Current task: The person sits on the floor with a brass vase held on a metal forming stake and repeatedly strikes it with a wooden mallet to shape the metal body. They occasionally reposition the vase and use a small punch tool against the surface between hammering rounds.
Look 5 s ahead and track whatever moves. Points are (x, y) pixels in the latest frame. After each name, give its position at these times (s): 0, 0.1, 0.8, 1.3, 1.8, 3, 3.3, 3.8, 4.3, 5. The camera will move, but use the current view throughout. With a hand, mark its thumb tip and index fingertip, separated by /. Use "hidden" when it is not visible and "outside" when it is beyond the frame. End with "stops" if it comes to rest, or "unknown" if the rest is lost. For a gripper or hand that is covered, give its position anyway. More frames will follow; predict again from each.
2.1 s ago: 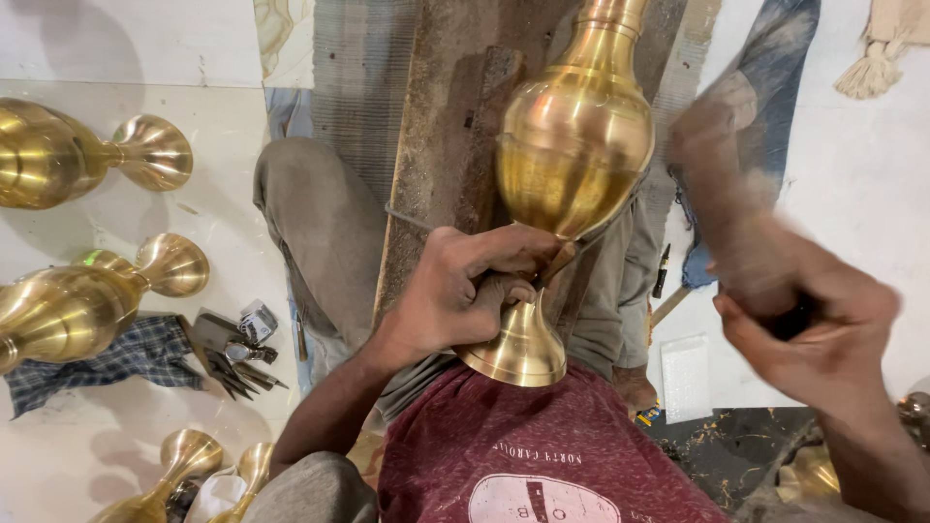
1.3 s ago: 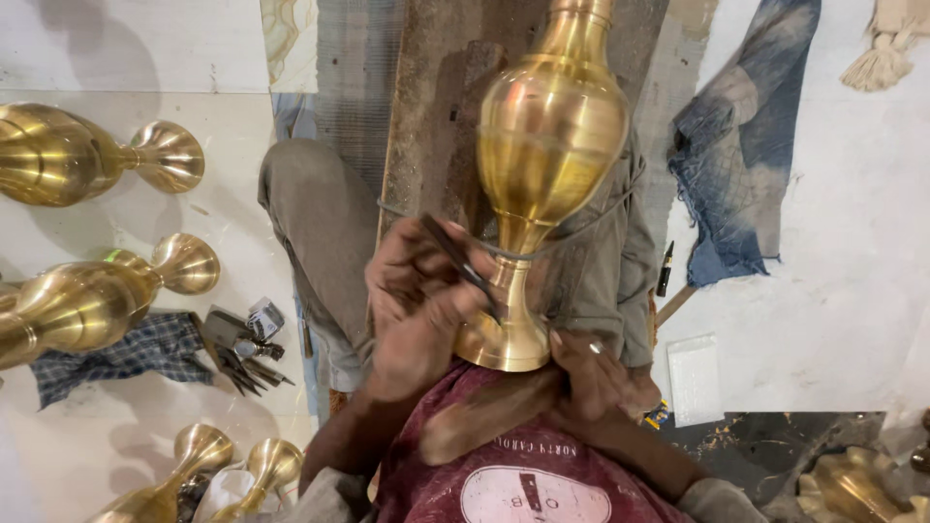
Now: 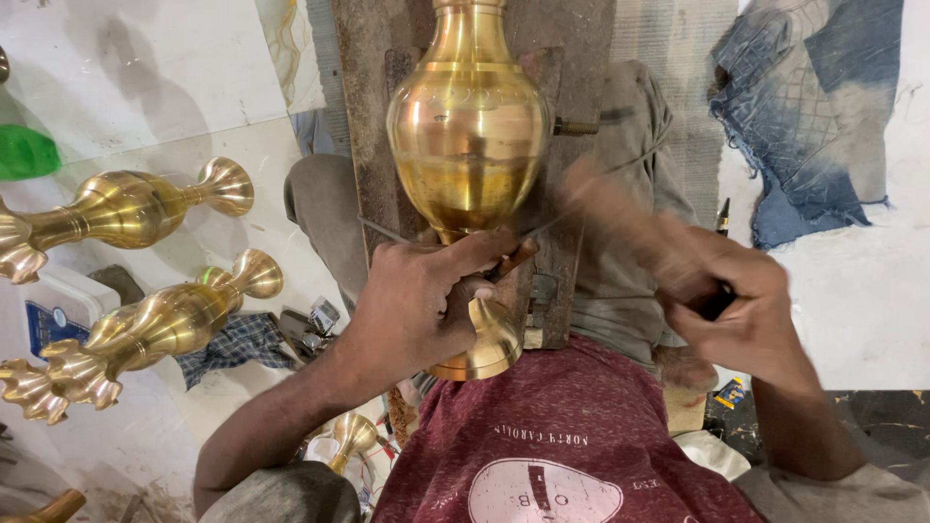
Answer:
wooden mallet stick: (642, 235) (632, 242) (675, 229) (648, 226) (692, 176) (678, 221) (702, 213) (730, 187) (550, 426) (654, 263)
small metal punch: (514, 259) (510, 259) (510, 264) (524, 252) (519, 240) (512, 243) (526, 249) (551, 236) (468, 233) (529, 251)
left hand: (470, 303)/(508, 240) (463, 304)/(505, 244) (469, 291)/(503, 244) (478, 289)/(510, 242) (478, 278)/(513, 214) (473, 262)/(513, 224) (487, 260)/(527, 220) (508, 263)/(546, 212) (483, 241)/(459, 206) (498, 279)/(525, 224)
right hand: (664, 306)/(665, 218) (661, 310)/(660, 225) (667, 306)/(687, 223) (693, 294)/(670, 241) (714, 264)/(709, 174) (678, 284)/(696, 204) (711, 281)/(732, 203) (778, 264)/(726, 210) (590, 369)/(579, 348) (601, 322)/(615, 306)

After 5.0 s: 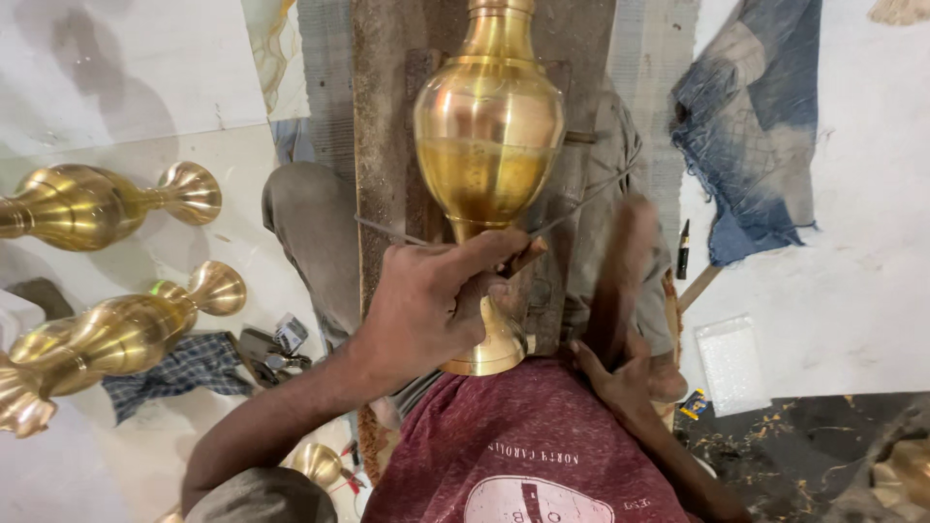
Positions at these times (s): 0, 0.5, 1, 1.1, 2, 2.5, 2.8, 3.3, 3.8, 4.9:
wooden mallet stick: (620, 283) (633, 244) (626, 266) (633, 266) (646, 260) (613, 219) (553, 239) (596, 232) (594, 172) (624, 337)
small metal punch: (523, 259) (516, 260) (507, 266) (506, 266) (499, 277) (507, 262) (495, 273) (514, 272) (547, 251) (522, 257)
left hand: (491, 286)/(520, 232) (497, 294)/(510, 252) (476, 320)/(502, 246) (459, 322)/(497, 250) (440, 296)/(495, 260) (460, 298)/(496, 251) (457, 287)/(492, 255) (471, 279)/(516, 251) (490, 281)/(531, 236) (495, 277)/(517, 231)
right hand: (572, 341)/(585, 325) (644, 338)/(665, 275) (666, 347)/(669, 274) (660, 351)/(661, 285) (665, 347)/(684, 277) (651, 313)/(668, 232) (652, 310)/(606, 224) (705, 297)/(675, 225) (664, 257)/(639, 149) (585, 362)/(593, 347)

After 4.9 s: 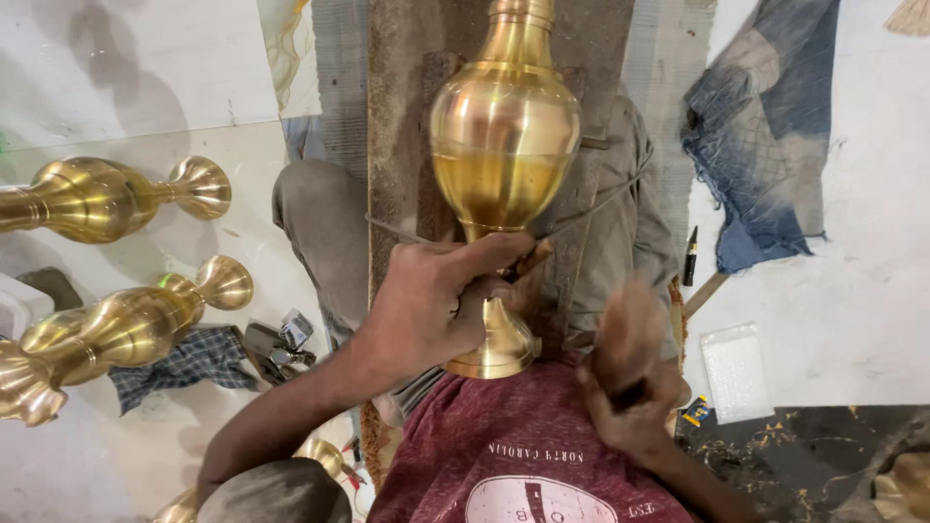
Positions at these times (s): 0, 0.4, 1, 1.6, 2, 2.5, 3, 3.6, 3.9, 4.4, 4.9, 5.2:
wooden mallet stick: (629, 341) (606, 269) (557, 236) (507, 249) (691, 365) (619, 155) (696, 204) (612, 255) (602, 241) (678, 193) (600, 220) (699, 186)
small metal punch: (530, 260) (513, 265) (502, 269) (435, 268) (388, 267) (437, 205) (446, 214) (547, 216) (546, 229) (536, 216) (531, 228) (530, 222)
left hand: (503, 280)/(527, 235) (469, 293)/(512, 241) (480, 326)/(494, 266) (457, 325)/(475, 286) (415, 288)/(390, 253) (441, 224)/(430, 179) (455, 206)/(452, 182) (489, 227)/(542, 199) (495, 236)/(540, 213) (478, 242)/(517, 206) (473, 249)/(508, 222) (460, 233)/(525, 205)
right hand: (589, 366)/(598, 351) (627, 345)/(650, 278) (632, 312)/(637, 291) (607, 306)/(580, 236) (544, 338)/(569, 322) (543, 258)/(553, 244) (584, 269)/(596, 258) (583, 307)/(603, 300) (596, 308)/(613, 295) (613, 272)/(618, 276) (630, 300)/(636, 266) (618, 277)/(630, 272)

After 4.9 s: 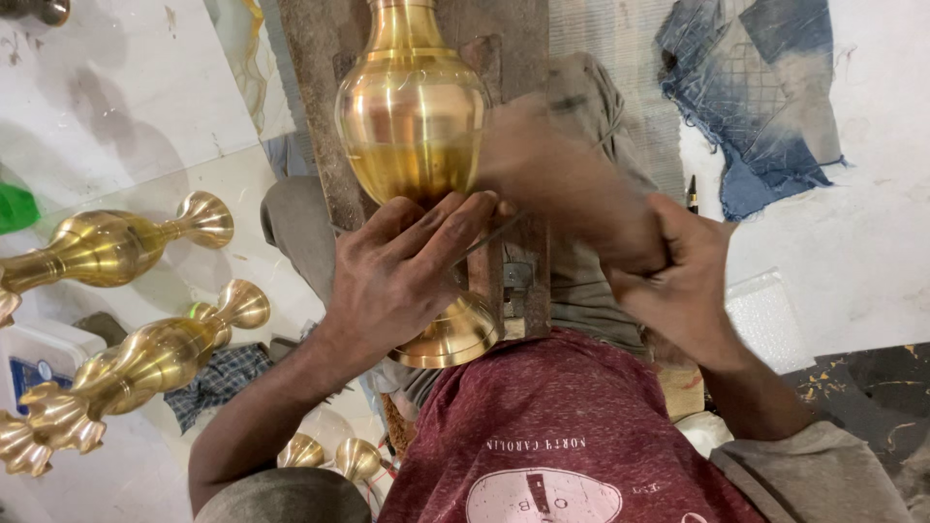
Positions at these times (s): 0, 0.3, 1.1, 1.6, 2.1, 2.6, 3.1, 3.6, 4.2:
wooden mallet stick: (574, 189) (673, 133) (549, 175) (632, 166) (537, 138) (575, 99) (556, 153) (532, 70) (529, 124)
small metal punch: (500, 209) (491, 204) (480, 199) (507, 208) (492, 186) (470, 186) (492, 175) (515, 164) hidden
left hand: (447, 241)/(473, 207) (427, 227)/(480, 188) (434, 212)/(475, 180) (452, 206)/(498, 178) (443, 228)/(475, 179) (434, 205)/(462, 165) (476, 195)/(488, 160) (530, 212)/(495, 147) (492, 178)/(489, 147)
right hand: (619, 267)/(618, 230) (605, 244)/(616, 237) (622, 245)/(631, 230) (619, 234)/(631, 219) (620, 204)/(625, 182) (624, 206)/(632, 180) (677, 173)/(670, 136) (649, 176)/(640, 142) (673, 164)/(660, 118)

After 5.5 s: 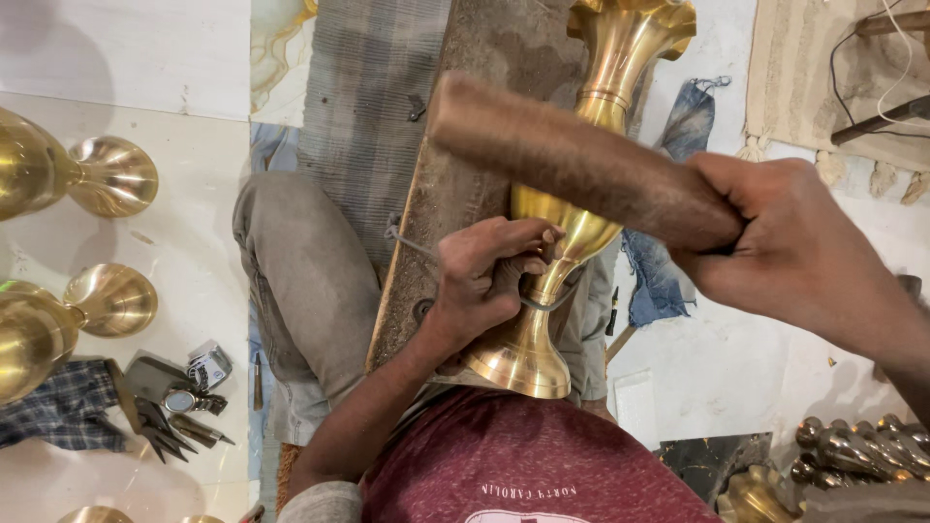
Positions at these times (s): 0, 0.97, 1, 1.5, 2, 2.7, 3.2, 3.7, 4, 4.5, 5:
brass vase: (573, 211) (575, 191) (574, 190) stops
wooden mallet stick: (584, 163) (487, 444) (480, 440) (557, 347) (543, 303) (620, 244) (575, 267) (592, 268) (625, 216) (617, 211) (586, 229)
small metal punch: (546, 241) (447, 265) (446, 264) (537, 217) (545, 262) (537, 255) (524, 253) (549, 248) (563, 245) (542, 234) (511, 235)
left hand: (520, 254)/(547, 229) (461, 274)/(439, 235) (461, 280)/(440, 239) (529, 246)/(542, 202) (484, 263)/(549, 246) (473, 259)/(527, 243) (487, 255)/(539, 234) (518, 259)/(539, 242) (528, 271)/(552, 235) (526, 251)/(541, 223) (527, 245)/(549, 234)
right hand: (678, 258)/(681, 235) (538, 390)/(538, 371) (537, 389)/(537, 373) (507, 372)/(513, 356) (532, 352)/(551, 351) (592, 308)/(604, 302) (604, 330)/(615, 308) (638, 314)/(650, 294) (633, 287)/(653, 269) (659, 285)/(665, 263) (676, 279)/(687, 247)

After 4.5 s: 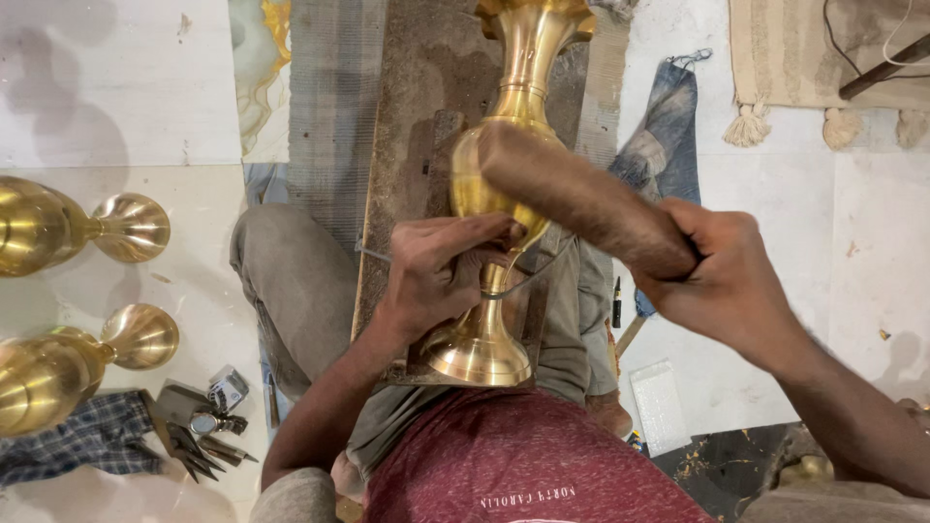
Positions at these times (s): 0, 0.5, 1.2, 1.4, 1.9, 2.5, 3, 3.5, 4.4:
wooden mallet stick: (586, 200) (554, 222) (509, 215) (483, 437) (489, 408) (543, 295) (577, 259) (585, 246) (557, 224)
small metal punch: (513, 232) (484, 237) (446, 244) (435, 246) (487, 281) (524, 261) (511, 262) (503, 260) (511, 253)
left hand: (501, 252)/(508, 222) (505, 246)/(523, 233) (477, 237)/(478, 226) (448, 257)/(422, 230) (502, 279)/(500, 248) (478, 271)/(523, 248) (454, 268)/(498, 245) (445, 264)/(500, 241) (465, 278)/(492, 252)
right hand: (639, 270)/(641, 246) (649, 260)/(655, 227) (624, 259)/(610, 230) (565, 392)/(534, 358) (519, 386)/(534, 351) (542, 346)/(559, 339) (549, 311)/(554, 311) (571, 307)/(581, 296) (607, 285)/(613, 257)

